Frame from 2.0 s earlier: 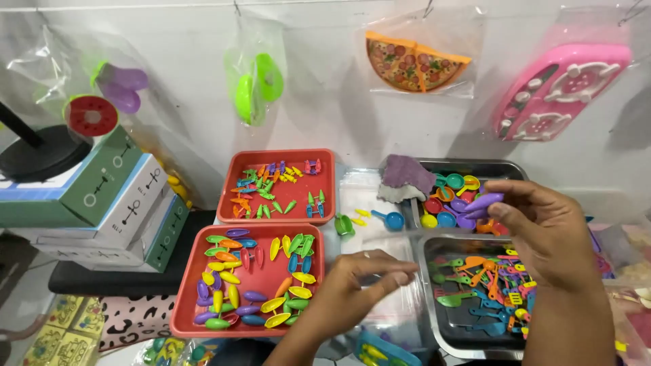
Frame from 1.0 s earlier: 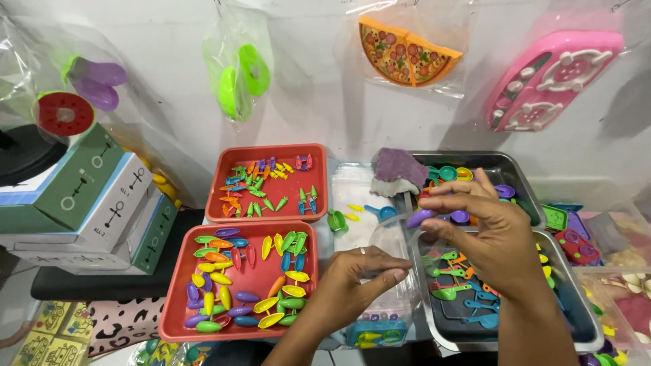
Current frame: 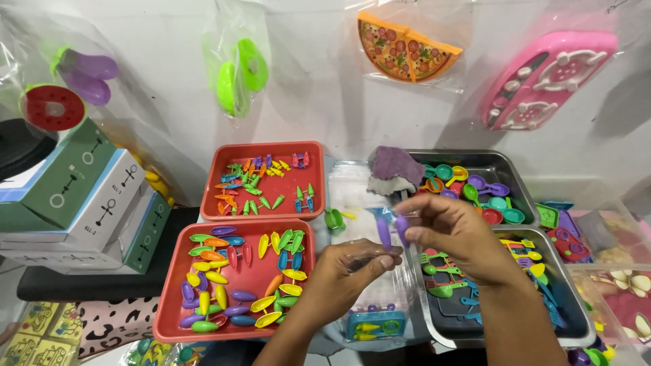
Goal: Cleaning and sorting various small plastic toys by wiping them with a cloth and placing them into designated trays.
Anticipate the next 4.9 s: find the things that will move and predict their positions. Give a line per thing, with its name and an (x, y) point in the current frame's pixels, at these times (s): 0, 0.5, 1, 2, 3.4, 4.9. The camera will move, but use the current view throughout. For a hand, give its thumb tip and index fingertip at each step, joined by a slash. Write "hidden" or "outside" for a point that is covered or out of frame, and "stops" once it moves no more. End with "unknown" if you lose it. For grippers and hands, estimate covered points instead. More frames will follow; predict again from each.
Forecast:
clear zip bag with blue toy stove: (376, 297) (378, 296) (391, 258) (395, 259) (378, 237) (384, 250)
purple toy eggplant pair: (393, 231) (396, 234) (401, 238) (406, 242) (395, 232) (403, 244)
left hand: (390, 263)/(398, 260) (390, 263)/(397, 255) (391, 270)/(395, 266) (387, 272)/(389, 263) (375, 268)/(372, 235) (384, 280)/(381, 245)
right hand: (409, 238)/(399, 211) (405, 240)/(398, 227) (439, 219)/(432, 200) (431, 217)/(426, 193) (396, 262)/(385, 237) (405, 227)/(401, 208)

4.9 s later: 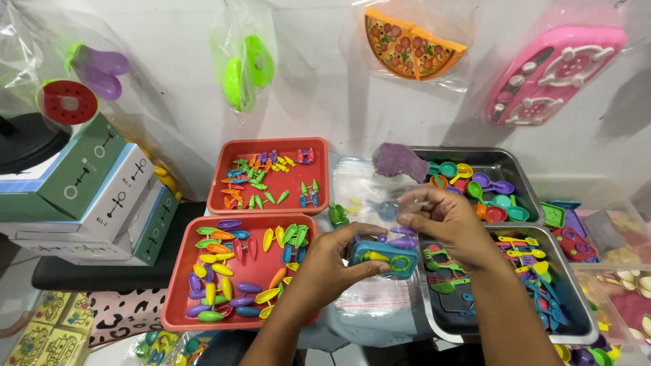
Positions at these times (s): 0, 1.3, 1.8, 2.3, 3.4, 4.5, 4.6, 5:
clear zip bag with blue toy stove: (384, 244) (375, 231) (374, 227) (352, 250) (352, 277) (349, 281) (356, 282) (362, 282)
purple toy eggplant pair: (403, 238) (390, 238) (388, 240) (368, 260) (365, 294) (356, 284) (361, 282) (371, 282)
small green toy pot: (338, 215) (338, 215) hidden hidden hidden (374, 232) (380, 227) (377, 232)
left hand: (384, 272)/(382, 239) (382, 255)/(376, 221) (376, 246)/(369, 215) (343, 220)/(354, 205) (340, 220)/(342, 201) (375, 250)/(367, 229) (380, 251)/(373, 237) (381, 254)/(378, 229)
right hand: (405, 222)/(401, 203) (401, 233)/(385, 219) (398, 223)/(385, 221) (376, 259)/(367, 237) (372, 217)/(361, 194) (407, 257)/(410, 237) (407, 251)/(411, 233) (402, 254)/(399, 239)

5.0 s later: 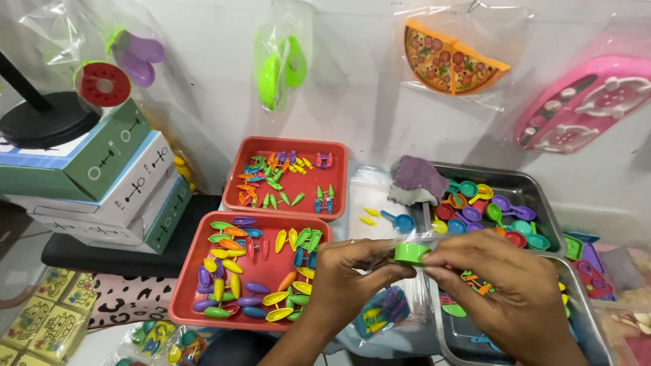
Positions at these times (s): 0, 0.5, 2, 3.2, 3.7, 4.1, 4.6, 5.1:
clear zip bag with blue toy stove: (384, 301) (391, 302) (390, 264) (373, 255) (375, 262) (401, 268) stops
purple toy eggplant pair: (394, 302) (401, 304) hidden (382, 265) (385, 276) (409, 282) (409, 285) (409, 290)
small green toy pot: (411, 253) (398, 259) (387, 257) (356, 243) (364, 256) (394, 265) stops
small blue toy pan: (403, 223) (403, 223) hidden hidden (463, 191) (564, 210) (537, 226) (526, 226)
left hand: (407, 274)/(406, 247) (413, 276)/(415, 246) (385, 256)/(401, 234) (375, 255)/(384, 226) (379, 274)/(387, 245) (406, 287)/(406, 264) stops
right hand: (432, 278)/(431, 261) (417, 273)/(406, 260) (424, 259)/(430, 253) (412, 224)/(399, 206) (476, 184)/(483, 176) (595, 233)/outside (568, 235)/(612, 218) (550, 231)/(583, 213)

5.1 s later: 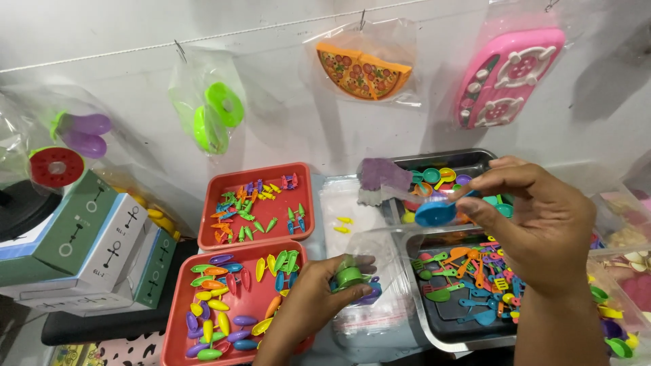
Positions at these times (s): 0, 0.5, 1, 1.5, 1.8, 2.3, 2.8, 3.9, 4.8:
clear zip bag with blue toy stove: (361, 277) (366, 283) (367, 286) (362, 289) (357, 285) (350, 283) (349, 282) (340, 269) (352, 255)
purple toy eggplant pair: (371, 292) (375, 301) hidden hidden hidden (355, 305) (354, 306) hidden (365, 272)
small green toy pot: (349, 277) (352, 282) (359, 296) (361, 304) (358, 299) (354, 292) (354, 293) (348, 283) (366, 256)
small blue toy pan: (436, 212) (414, 224) (421, 225) (405, 248) (389, 252) (355, 256) (357, 258) (328, 290) (340, 260)
left hand: (367, 293)/(368, 270) (371, 297)/(377, 270) (384, 316)/(386, 264) (367, 261)/(376, 243) (357, 257)/(368, 238) (341, 247)/(354, 230) (345, 249)/(358, 229) (327, 256)/(327, 219) (324, 245)/(332, 230)
right hand: (462, 212)/(482, 190) (438, 208)/(440, 192) (454, 217)/(466, 198) (421, 250)/(431, 230) (397, 251)/(397, 238) (376, 248)/(377, 247) (381, 254)/(381, 243) (355, 276)/(356, 275) (387, 229)/(381, 221)

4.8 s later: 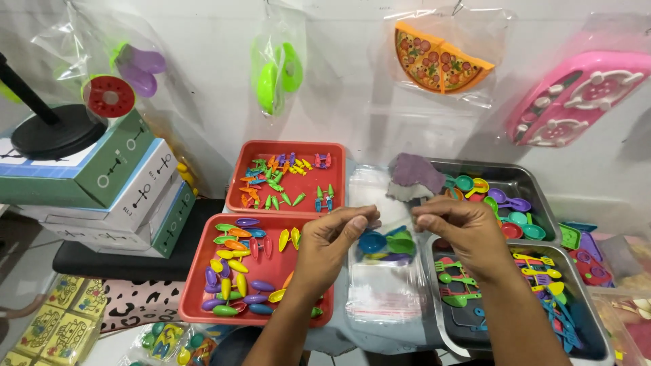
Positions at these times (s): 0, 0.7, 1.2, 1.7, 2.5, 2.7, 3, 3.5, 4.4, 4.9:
clear zip bag with blue toy stove: (387, 239) (381, 223) (381, 229) (411, 245) (402, 213) (400, 212) (400, 209) (383, 239) (359, 253) (367, 238)
purple toy eggplant pair: (397, 258) hidden hidden (426, 272) (415, 242) (416, 241) (415, 237) (406, 248) hidden hidden
small green toy pot: (401, 243) (392, 229) (389, 235) (422, 248) (410, 210) (410, 209) (409, 204) (391, 221) hidden hidden
small blue toy pan: (372, 242) (365, 229) (366, 234) (391, 245) (378, 212) (377, 209) (377, 206) (364, 230) hidden hidden
left hand: (364, 224)/(373, 211) (360, 215)/(345, 185) (359, 217)/(353, 216) (404, 275)/(401, 228) (396, 256)/(392, 229) (393, 250)/(390, 230) (392, 244)/(390, 226) (334, 218)/(375, 184) (348, 226)/(382, 202) (362, 228)/(381, 199)
right hand: (423, 221)/(418, 212) (424, 219)/(426, 194) (419, 230)/(421, 222) (452, 219)/(456, 209) (430, 248)/(424, 212) (429, 240)/(421, 218) (430, 237)/(423, 213) (407, 253)/(406, 200) (344, 265)/(338, 213) (364, 263)/(348, 215)

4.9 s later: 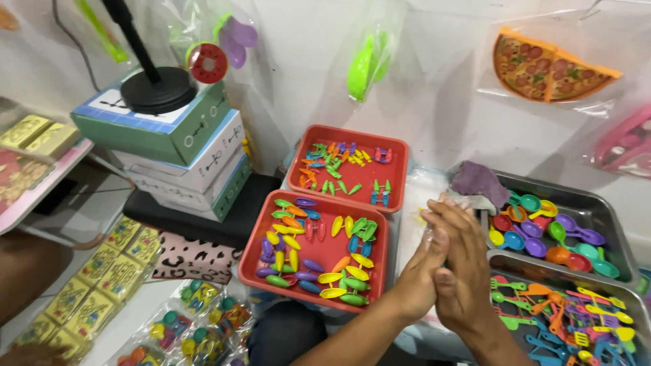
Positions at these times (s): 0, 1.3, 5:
clear zip bag with blue toy stove: (441, 242) (110, 335) hidden
left hand: (438, 231)/(454, 205) (111, 365)/(121, 345) unknown
right hand: (445, 266)/(424, 215) outside/(274, 338) (467, 122)/(456, 111)

